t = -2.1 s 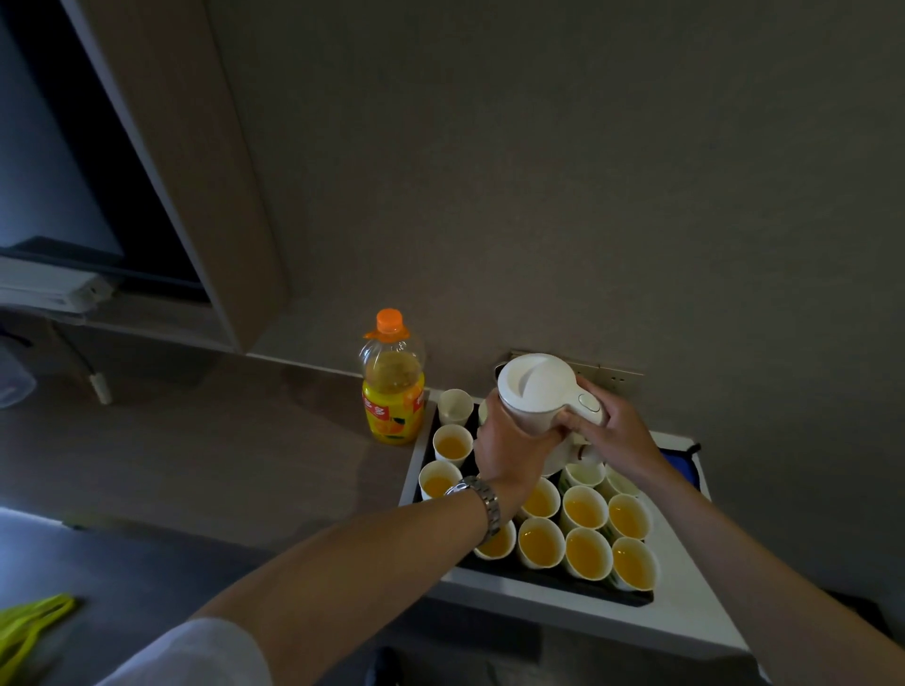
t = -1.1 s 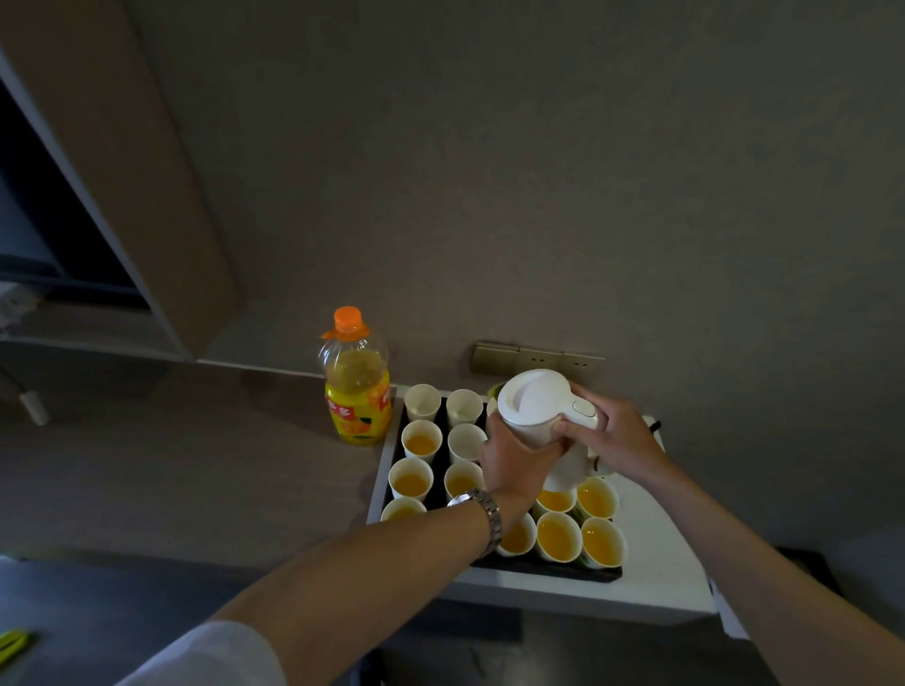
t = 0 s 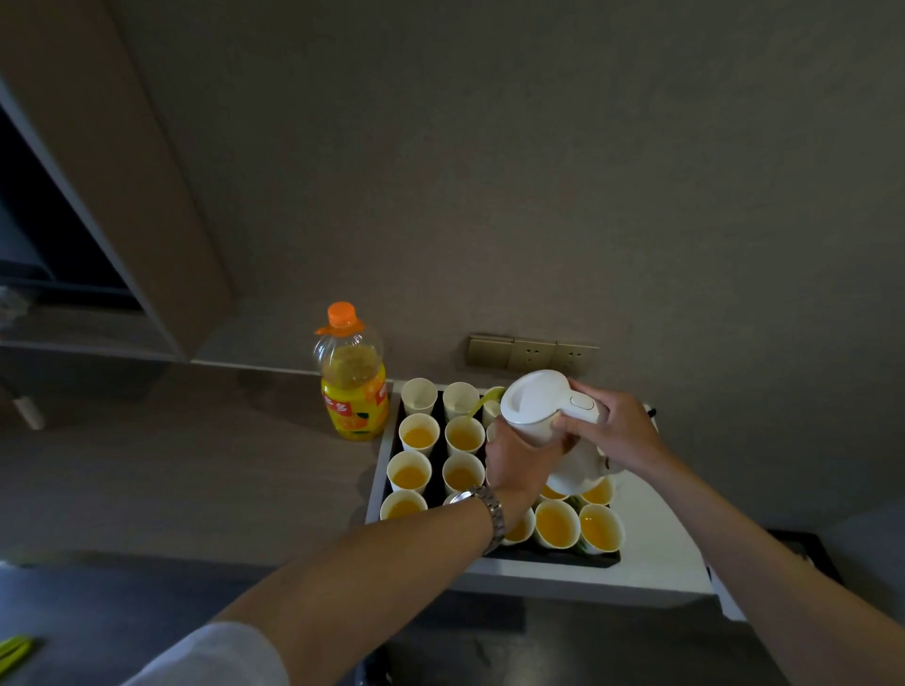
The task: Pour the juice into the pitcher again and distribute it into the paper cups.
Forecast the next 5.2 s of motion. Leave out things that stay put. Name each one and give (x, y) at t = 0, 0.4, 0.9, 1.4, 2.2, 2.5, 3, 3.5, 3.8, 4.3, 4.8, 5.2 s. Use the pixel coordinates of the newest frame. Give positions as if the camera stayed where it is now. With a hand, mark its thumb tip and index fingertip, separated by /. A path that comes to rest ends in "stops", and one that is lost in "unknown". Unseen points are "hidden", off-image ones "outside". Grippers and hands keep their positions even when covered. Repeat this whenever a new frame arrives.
white lidded pitcher: (553, 429) (548, 418) (551, 403) (579, 412) (593, 428) (594, 435) (601, 445) (602, 448) (602, 442) (595, 424) (621, 424) (642, 437)
left hand: (576, 422)/(515, 405) (575, 417)/(513, 395) (583, 409)/(516, 376) (609, 420)/(545, 383) (619, 432)/(555, 404) (625, 435)/(556, 407) (625, 444)/(577, 407) (628, 446)/(574, 412) (630, 444)/(567, 408) (622, 432)/(556, 399) (651, 435)/(583, 393) (667, 445)/(599, 410)
right hand: (556, 424)/(566, 379) (558, 415)/(571, 372) (563, 403)/(580, 359) (590, 415)/(608, 372) (597, 424)/(612, 383) (598, 429)/(613, 387) (597, 433)/(613, 391) (596, 435)/(608, 395) (600, 434)/(617, 392) (606, 423)/(618, 380) (633, 424)/(651, 379) (652, 434)/(668, 390)

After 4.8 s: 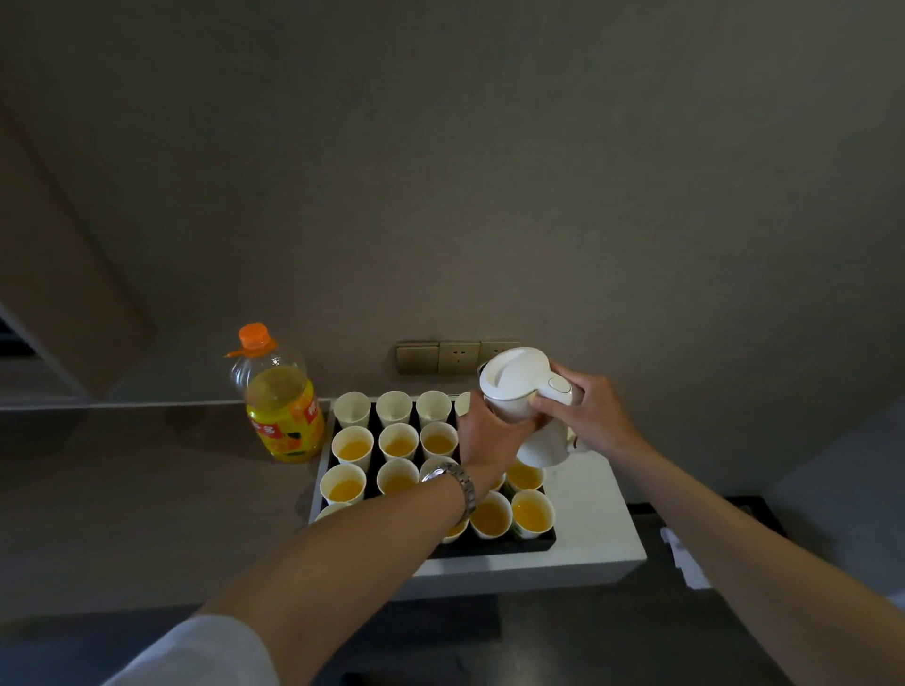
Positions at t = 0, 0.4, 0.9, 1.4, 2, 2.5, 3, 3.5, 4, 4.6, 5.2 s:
white lidded pitcher: (526, 406) (547, 416) (555, 429) (562, 434) (566, 440) (562, 435) (553, 417) (572, 424) (597, 435) (608, 441) (612, 447)
left hand: (551, 412)/(494, 382) (569, 420)/(512, 397) (581, 427)/(528, 400) (582, 432)/(538, 410) (583, 436)/(539, 416) (585, 431)/(532, 406) (580, 423)/(520, 396) (598, 429)/(543, 402) (622, 438)/(563, 409) (634, 433)/(578, 415) (627, 438)/(581, 426)
right hand: (533, 404)/(550, 361) (552, 411)/(566, 369) (551, 419)/(562, 378) (554, 423)/(561, 387) (555, 425)/(561, 391) (555, 424)/(569, 385) (558, 414)/(574, 373) (584, 424)/(597, 386) (601, 432)/(607, 390) (600, 430)/(601, 394) (598, 431)/(602, 411)

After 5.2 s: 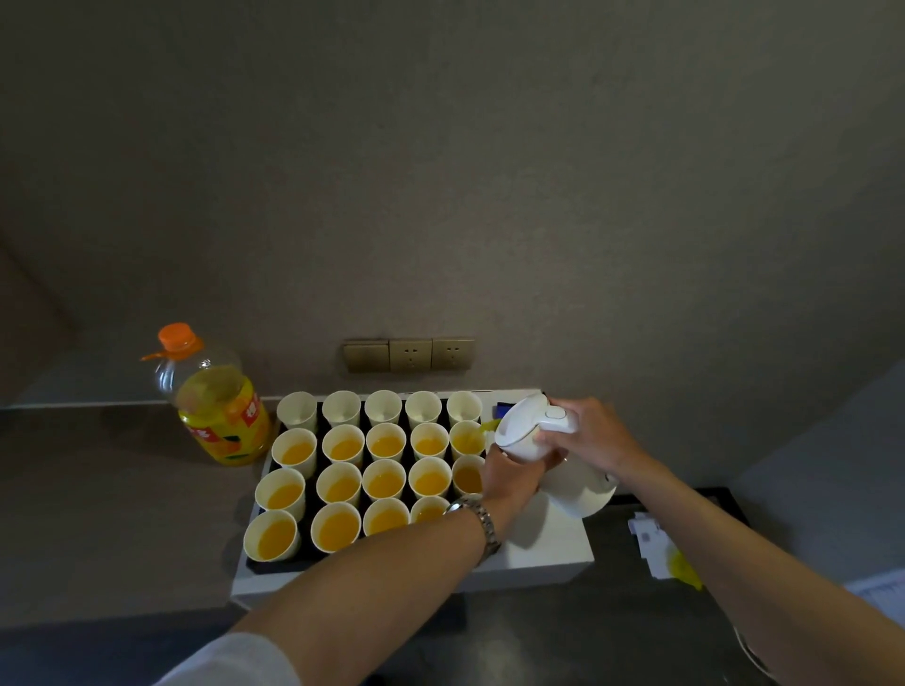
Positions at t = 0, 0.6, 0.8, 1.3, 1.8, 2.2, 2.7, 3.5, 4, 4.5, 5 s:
white lidded pitcher: (552, 453) (546, 449) (544, 441) (531, 419) (521, 400) (522, 401) (529, 415) (532, 425) (524, 412) (504, 386) (484, 385)
left hand: (565, 444)/(524, 429) (561, 441)/(522, 421) (562, 438)/(519, 412) (553, 422)/(499, 401) (545, 398)/(496, 372) (539, 398)/(502, 382) (534, 407)/(512, 400) (538, 415)/(515, 412) (535, 406)/(511, 396) (526, 384)/(483, 362) (500, 382)/(460, 362)
right hand: (534, 437)/(544, 415) (532, 432)/(540, 410) (530, 431)/(543, 395) (533, 418)/(545, 376) (521, 395)/(533, 361) (514, 392)/(525, 361) (507, 397)/(520, 387) (505, 406)/(522, 395) (507, 397)/(522, 389) (499, 374)/(510, 351) (476, 372)/(488, 341)

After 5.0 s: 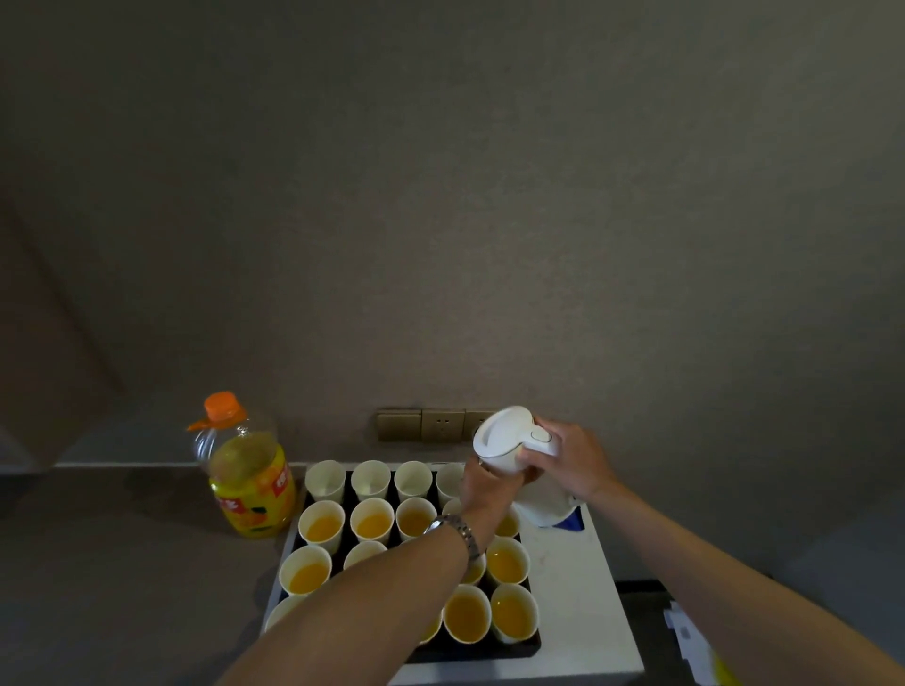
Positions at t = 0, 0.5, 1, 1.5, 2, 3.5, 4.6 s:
white lidded pitcher: (525, 465) (510, 469) (513, 477) (520, 484) (520, 486) (469, 457) (468, 476)
left hand: (543, 462)/(497, 438) (522, 463)/(490, 447) (525, 468)/(498, 465) (519, 478)/(500, 475) (521, 480)/(500, 475) (489, 454)/(450, 436) (475, 460)/(447, 463)
right hand: (519, 452)/(529, 418) (495, 450)/(508, 418) (490, 453)/(506, 420) (493, 458)/(510, 427) (495, 460)/(512, 429) (456, 448)/(473, 407) (440, 454)/(453, 422)

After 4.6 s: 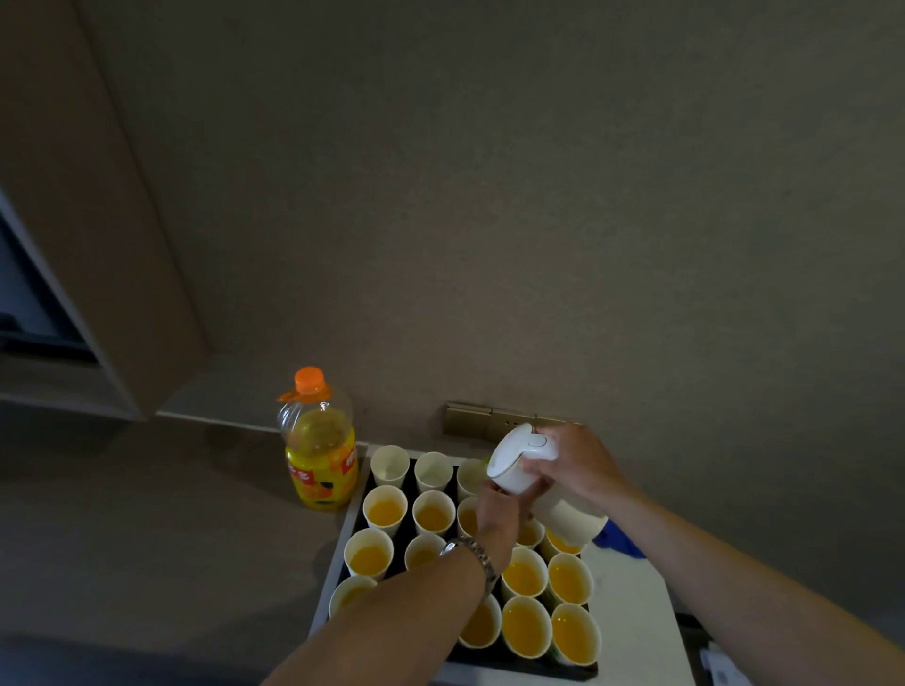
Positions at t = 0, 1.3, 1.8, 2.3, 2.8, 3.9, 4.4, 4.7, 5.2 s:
white lidded pitcher: (546, 488) (553, 496) (542, 482) (521, 464) (498, 464) (490, 483) (493, 487) (492, 485) (477, 462)
left hand: (558, 474)/(520, 470) (561, 484)/(528, 483) (560, 473)/(504, 466) (542, 465)/(486, 443) (514, 458)/(466, 444) (493, 470)/(468, 469) (493, 474)/(473, 473) (492, 474)/(472, 470) (488, 451)/(455, 447)
right hand: (519, 462)/(534, 430) (525, 471)/(537, 440) (522, 457)/(540, 424) (508, 449)/(528, 408) (482, 444)/(501, 408) (456, 456)/(479, 420) (460, 455)/(483, 420) (462, 453)/(485, 419) (454, 439)/(477, 403)

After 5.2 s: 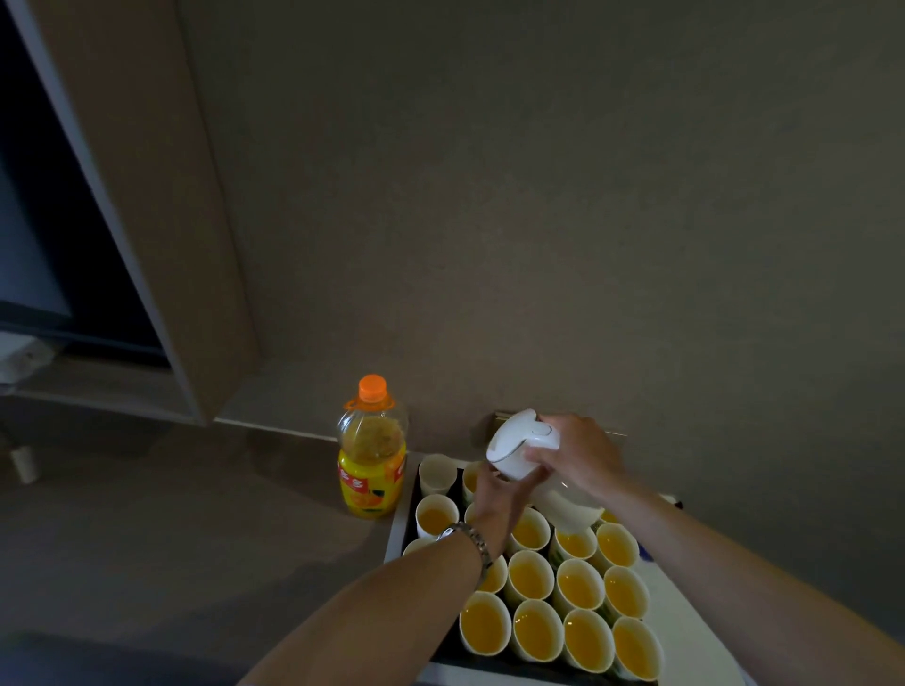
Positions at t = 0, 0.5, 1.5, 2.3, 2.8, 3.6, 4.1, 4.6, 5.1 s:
white lidded pitcher: (542, 472) (519, 457) (501, 466) (504, 476) (501, 476) (490, 453) (479, 435) (462, 451) (380, 488)
left hand: (557, 462)/(512, 456) (539, 452)/(487, 451) (506, 453)/(483, 455) (503, 458)/(485, 465) (498, 463)/(487, 463) (503, 445)/(462, 443) (502, 443)/(449, 425) (478, 473)/(431, 426) (396, 515)/(348, 463)
right hand: (522, 449)/(539, 414) (507, 440)/(521, 405) (475, 451)/(484, 438) (469, 451)/(482, 431) (466, 450)/(482, 427) (465, 438)/(480, 411) (483, 416)/(496, 392) (489, 404)/(464, 421) (402, 442)/(386, 474)

